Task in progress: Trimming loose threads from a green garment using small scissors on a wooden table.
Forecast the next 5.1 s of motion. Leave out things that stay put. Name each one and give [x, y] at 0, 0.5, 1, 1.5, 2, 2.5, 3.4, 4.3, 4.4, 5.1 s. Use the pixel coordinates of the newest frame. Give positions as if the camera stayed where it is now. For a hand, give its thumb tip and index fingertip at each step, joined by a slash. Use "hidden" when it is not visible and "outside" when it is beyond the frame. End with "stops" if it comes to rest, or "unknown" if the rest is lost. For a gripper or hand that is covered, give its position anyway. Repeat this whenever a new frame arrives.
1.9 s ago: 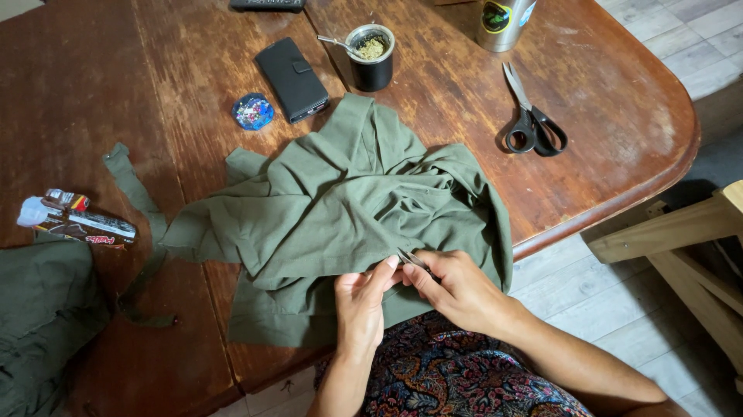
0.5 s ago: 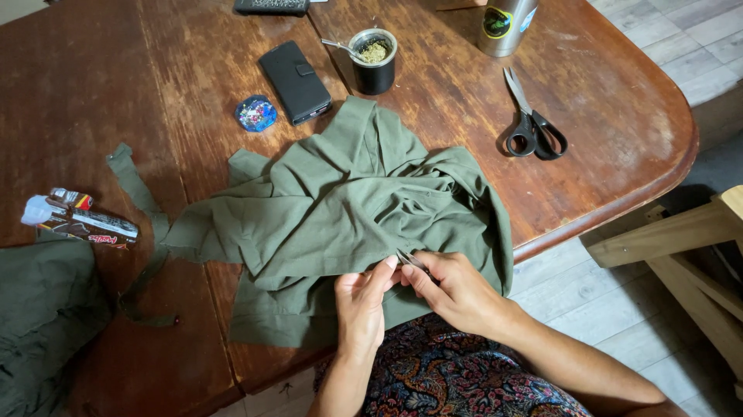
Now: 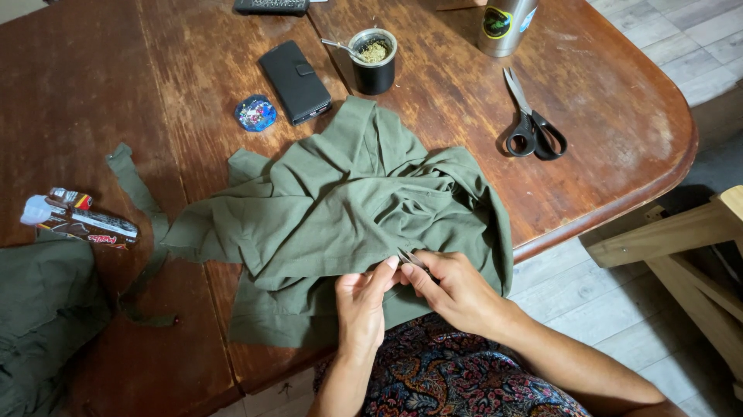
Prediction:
olive green garment with strap: [367, 224] [367, 225] [364, 226] [364, 225] [358, 227] [351, 229] [342, 236] [329, 246] [332, 247] [338, 230]
small metal thread snips: [413, 262] [426, 258] [436, 277] [433, 258] [441, 230] [404, 235] [395, 255] hidden hidden [372, 257]
left hand: [394, 259]/[397, 267] [403, 265]/[406, 269] [390, 260]/[377, 292] [394, 265]/[390, 277] [373, 261]/[372, 261] [376, 264]/[369, 244] [275, 245]/[294, 208] [227, 288]/[227, 263] [280, 316]/[281, 293] [323, 288]/[329, 268]
right hand: [404, 270]/[401, 281] [403, 258]/[419, 280] [397, 290]/[417, 280] [406, 256]/[407, 252] [407, 253]/[411, 211] [371, 244]/[379, 242] [385, 269]/[389, 258] [379, 159]/[375, 149] [354, 152]/[358, 142] [378, 270]/[359, 268]

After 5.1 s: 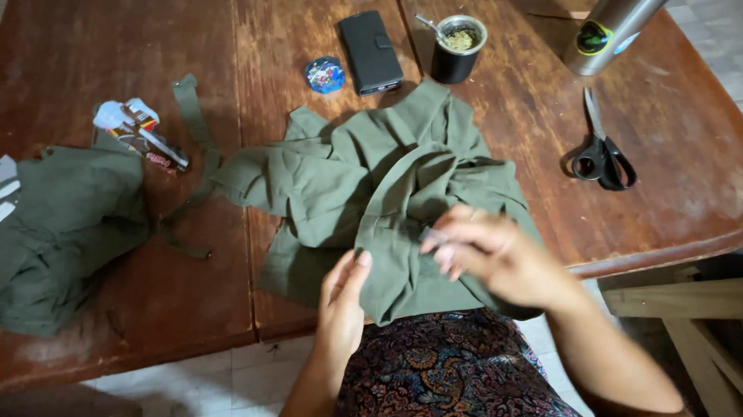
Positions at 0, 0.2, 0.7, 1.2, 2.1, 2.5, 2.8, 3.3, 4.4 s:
small metal thread snips: [439, 239] [410, 250] [401, 257] [394, 267] [395, 244] [404, 238] [407, 238] [412, 236] [415, 249]
left hand: [369, 259]/[375, 242] [390, 268]/[384, 248] [388, 269]/[385, 255] [378, 272]/[365, 274] [361, 265]/[362, 252] [367, 263]/[367, 250] [366, 268]/[369, 253] [373, 272]/[375, 259] [358, 272]/[354, 264]
right hand: [443, 253]/[423, 246] [401, 263]/[399, 255] [397, 271]/[401, 263] [390, 280]/[395, 277] [373, 269]/[393, 255] [383, 255]/[396, 246] [384, 255]/[399, 247] [390, 255]/[402, 247] [386, 262]/[397, 263]

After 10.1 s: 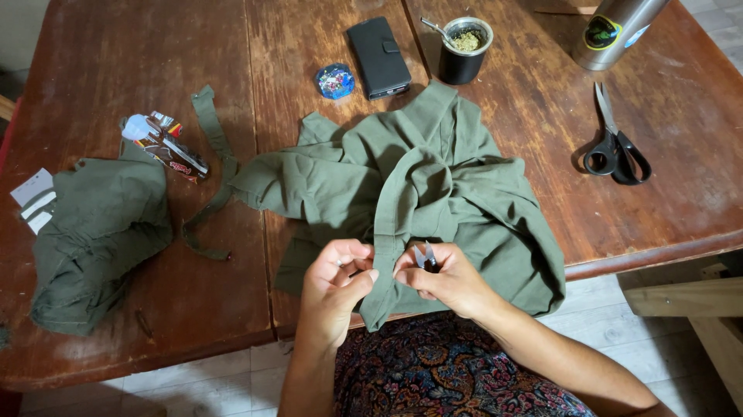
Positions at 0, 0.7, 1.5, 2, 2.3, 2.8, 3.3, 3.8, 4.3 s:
small metal thread snips: [426, 258] [425, 259] [425, 259] [426, 258] [438, 270] [444, 263] [453, 343] [455, 278] [441, 273]
left hand: [375, 275]/[367, 254] [375, 274]/[367, 255] [376, 275]/[367, 255] [375, 274]/[366, 256] [379, 278]/[375, 272] [391, 274]/[400, 276] [380, 260]/[392, 257] [358, 268]/[384, 250] [384, 294]/[373, 239]
right hand: [397, 274]/[398, 277] [397, 274]/[399, 278] [396, 275]/[398, 278] [397, 275]/[398, 278] [417, 291]/[407, 287] [417, 279]/[410, 282] [419, 348]/[416, 354] [411, 304]/[420, 283] [406, 278]/[400, 269]

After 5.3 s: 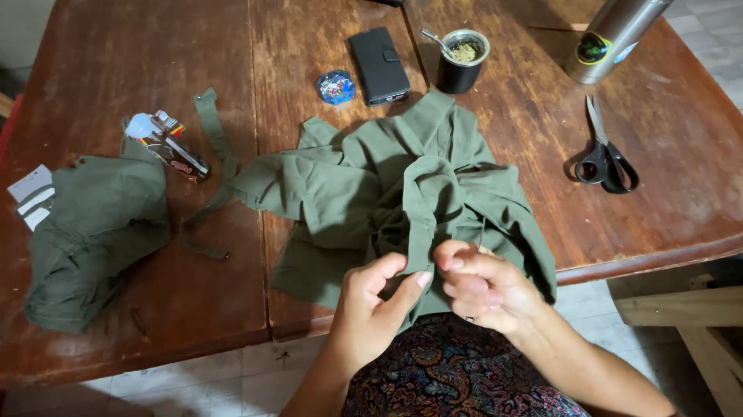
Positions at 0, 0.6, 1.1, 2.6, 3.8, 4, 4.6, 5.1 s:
olive green garment with strap: [409, 211] [412, 215] [417, 225] [417, 214] stops
small metal thread snips: [478, 246] [480, 246] [531, 118] [503, 190] [453, 260] stops
left hand: [427, 275]/[395, 297] [433, 283]/[437, 278] [350, 241]/[355, 239] [400, 262]/[390, 265] [426, 255]/[434, 257] stops
right hand: [449, 267]/[449, 266] [444, 260]/[433, 272] [482, 133]/[468, 125] [480, 212]/[476, 191] [446, 263]/[450, 281] stops

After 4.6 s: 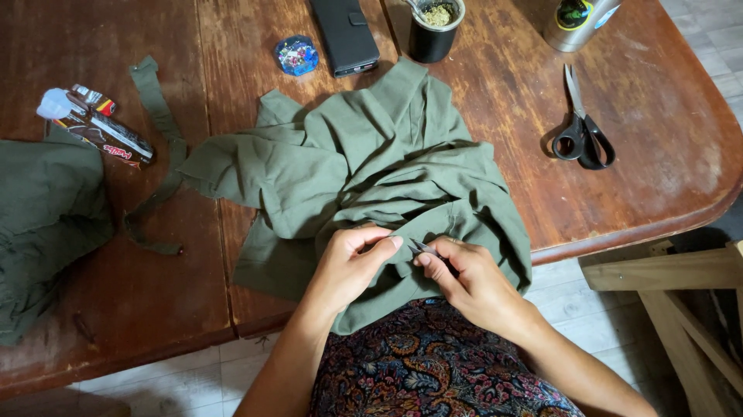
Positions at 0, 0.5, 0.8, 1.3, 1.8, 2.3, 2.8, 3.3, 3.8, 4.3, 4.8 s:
small metal thread snips: [426, 250] [425, 249] [425, 250] [424, 251] [424, 250] [425, 251] [425, 251] [424, 250] [426, 249] [434, 236] [443, 223]
right hand: [418, 254]/[425, 274] [417, 256]/[424, 274] [417, 257]/[421, 272] [419, 256]/[422, 272] [418, 257]/[421, 272] [419, 258]/[422, 273] [420, 257]/[424, 274] [420, 257]/[422, 271] [416, 255]/[425, 273] [390, 322]/[408, 314] [426, 232]/[422, 199]

